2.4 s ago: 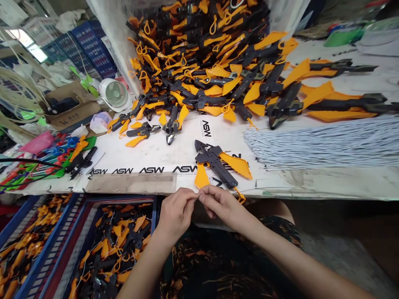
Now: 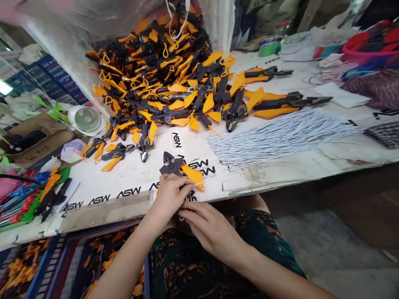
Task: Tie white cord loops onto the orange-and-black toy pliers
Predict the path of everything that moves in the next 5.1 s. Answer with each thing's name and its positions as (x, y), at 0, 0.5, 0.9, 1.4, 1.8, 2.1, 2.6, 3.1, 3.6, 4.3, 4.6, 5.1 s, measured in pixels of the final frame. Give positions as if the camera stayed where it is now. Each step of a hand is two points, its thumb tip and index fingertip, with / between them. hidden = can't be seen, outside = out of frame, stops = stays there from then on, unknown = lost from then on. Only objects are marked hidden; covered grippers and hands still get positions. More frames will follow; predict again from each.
white cord: (181, 218) (190, 218) (208, 185) (226, 173) (195, 197) (188, 203) (191, 200) (189, 198) (190, 196) (186, 200) (187, 202) (190, 202)
left hand: (191, 183)/(194, 188) (199, 185)/(198, 190) (206, 183)/(206, 182) (199, 185)/(205, 184) (191, 196)/(192, 203) (183, 202)/(192, 207) (188, 207)/(195, 205) (189, 193)/(186, 201) (187, 197)/(189, 200) (183, 201)/(187, 201) stops
right hand: (191, 219)/(178, 213) (217, 213)/(204, 208) (212, 186)/(206, 181) (246, 153)/(249, 160) (197, 195)/(197, 196) (194, 202)/(191, 205) (189, 204)/(195, 206) (192, 194)/(190, 199) (189, 198)/(193, 202) (183, 198)/(189, 204) (187, 201)/(192, 207) (189, 201)/(196, 207)

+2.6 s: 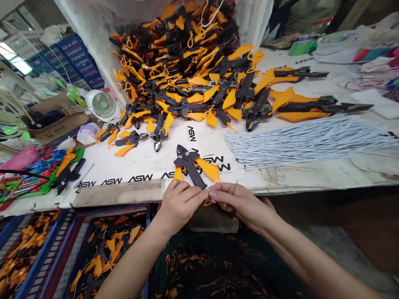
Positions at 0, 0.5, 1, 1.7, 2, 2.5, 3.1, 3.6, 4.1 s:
orange-and-black toy pliers: (190, 166) (190, 166) (190, 166) (190, 166) (190, 166) (190, 166) (190, 164) (100, 224) hidden
white cord: (208, 189) (206, 187) (206, 186) (202, 189) (202, 191) (206, 192) (216, 210) (140, 248) hidden
left hand: (203, 196)/(210, 195) (208, 182)/(201, 190) (202, 187)/(204, 190) (199, 190)/(203, 190) (199, 190)/(200, 193) (200, 191)/(203, 192) (205, 176)/(191, 162) (111, 246)/(92, 234) (101, 251)/(98, 245)
right hand: (207, 192)/(210, 196) (210, 184)/(206, 188) (205, 187)/(208, 192) (200, 186)/(203, 193) (203, 190)/(207, 197) (206, 190)/(211, 198) (239, 154)/(237, 150) unknown

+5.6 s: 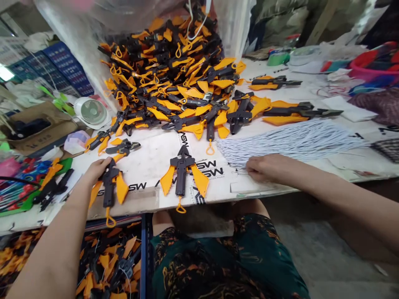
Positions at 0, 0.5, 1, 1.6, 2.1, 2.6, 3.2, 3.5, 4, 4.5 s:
orange-and-black toy pliers: (110, 183) (121, 179) stops
white cord: hidden (232, 174) (242, 188) (239, 189) (234, 190) (240, 192) (244, 195) (178, 207) stops
left hand: (113, 158)/(111, 164) (175, 176)/(176, 169) (187, 192)/(190, 185) (186, 195)/(190, 186) (187, 209)/(189, 205) (193, 211)/(193, 213) (193, 204)/(197, 205) (165, 208)/(168, 213) (170, 209)/(173, 207) (172, 208)/(173, 204)
right hand: (251, 170)/(254, 175) (228, 177)/(224, 174) (210, 200)/(205, 202) (205, 201)/(203, 205) (201, 203)/(201, 207) (199, 203)/(198, 207) (198, 202)/(194, 199) (196, 203)/(188, 197) (184, 193)/(184, 197) (179, 196)/(183, 199)

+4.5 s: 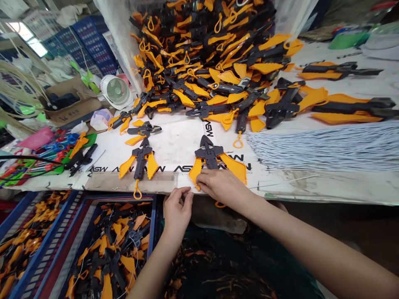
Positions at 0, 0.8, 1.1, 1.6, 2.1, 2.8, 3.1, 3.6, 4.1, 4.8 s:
white cord: (195, 191) (179, 192) (190, 191) (193, 189) (196, 190) (197, 193) (198, 197) (195, 193) (194, 197) (212, 198)
left hand: (190, 193)/(191, 189) (174, 195)/(173, 205) (186, 188)/(187, 197) (190, 195)/(195, 192) (193, 187)/(192, 193) (195, 194)/(197, 197) (195, 198)/(195, 203) (191, 195)/(196, 196) (188, 197)/(189, 197) (210, 205)/(207, 183)
right hand: (199, 183)/(202, 186) (191, 191)/(184, 185) (191, 192)/(190, 195) (193, 188)/(194, 195) (199, 188)/(196, 194) (200, 193)/(201, 197) (202, 198)/(202, 202) (197, 191)/(198, 199) (197, 194)/(198, 201) (246, 191)/(237, 180)

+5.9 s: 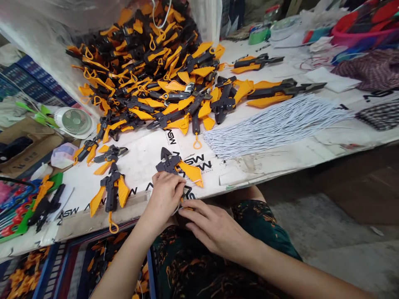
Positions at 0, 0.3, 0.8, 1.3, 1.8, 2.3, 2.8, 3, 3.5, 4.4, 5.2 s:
white cord: (181, 208) (183, 207) (183, 207) (184, 207) (184, 208) (205, 183) (226, 169) (202, 182) (189, 195) (192, 207) (191, 210)
left hand: (182, 183)/(186, 185) (183, 182)/(186, 187) (189, 182)/(191, 183) (189, 181)/(192, 183) (186, 180)/(188, 183) (199, 182)/(200, 184) (195, 183)/(200, 183) (193, 188)/(200, 177) (183, 195)/(190, 197) (189, 202)/(189, 212) (183, 212)/(185, 218)
right hand: (191, 223)/(178, 214) (205, 221)/(191, 213) (205, 213)/(194, 209) (208, 214)/(197, 212) (209, 212)/(199, 211) (211, 190)/(203, 185) (247, 153)/(250, 159) (205, 181)/(205, 181) (192, 195)/(193, 197) (192, 206)/(193, 212) (191, 212)/(192, 215)

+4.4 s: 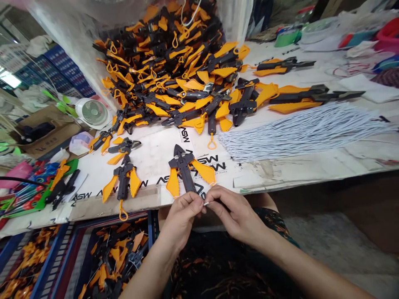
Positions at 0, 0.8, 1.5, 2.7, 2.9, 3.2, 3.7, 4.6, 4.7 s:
orange-and-black toy pliers: (184, 168) (184, 168) (184, 168) (184, 168) (184, 168) (124, 215) hidden hidden hidden
orange-and-black toy pliers: (124, 176) (124, 176) (124, 176) (124, 176) (124, 176) (124, 176) (124, 176) (188, 168) (187, 169)
white cord: (206, 203) (203, 207) (199, 206) (236, 218) (243, 198) (184, 259) hidden hidden hidden
left hand: (204, 197)/(203, 207) (196, 207)/(198, 213) (192, 208)/(195, 209) (192, 183)/(187, 174) (191, 184)/(182, 169) (131, 238)/(117, 226) (103, 251)/(99, 247) (197, 206)/(188, 198) (197, 206)/(189, 201)
right hand: (208, 201)/(208, 208) (204, 208)/(205, 211) (195, 207)/(200, 213) (246, 166)/(243, 162) (249, 150)/(247, 148) (247, 151)/(246, 150) (246, 152)/(247, 148) (209, 200)/(202, 201) (208, 200)/(203, 201)

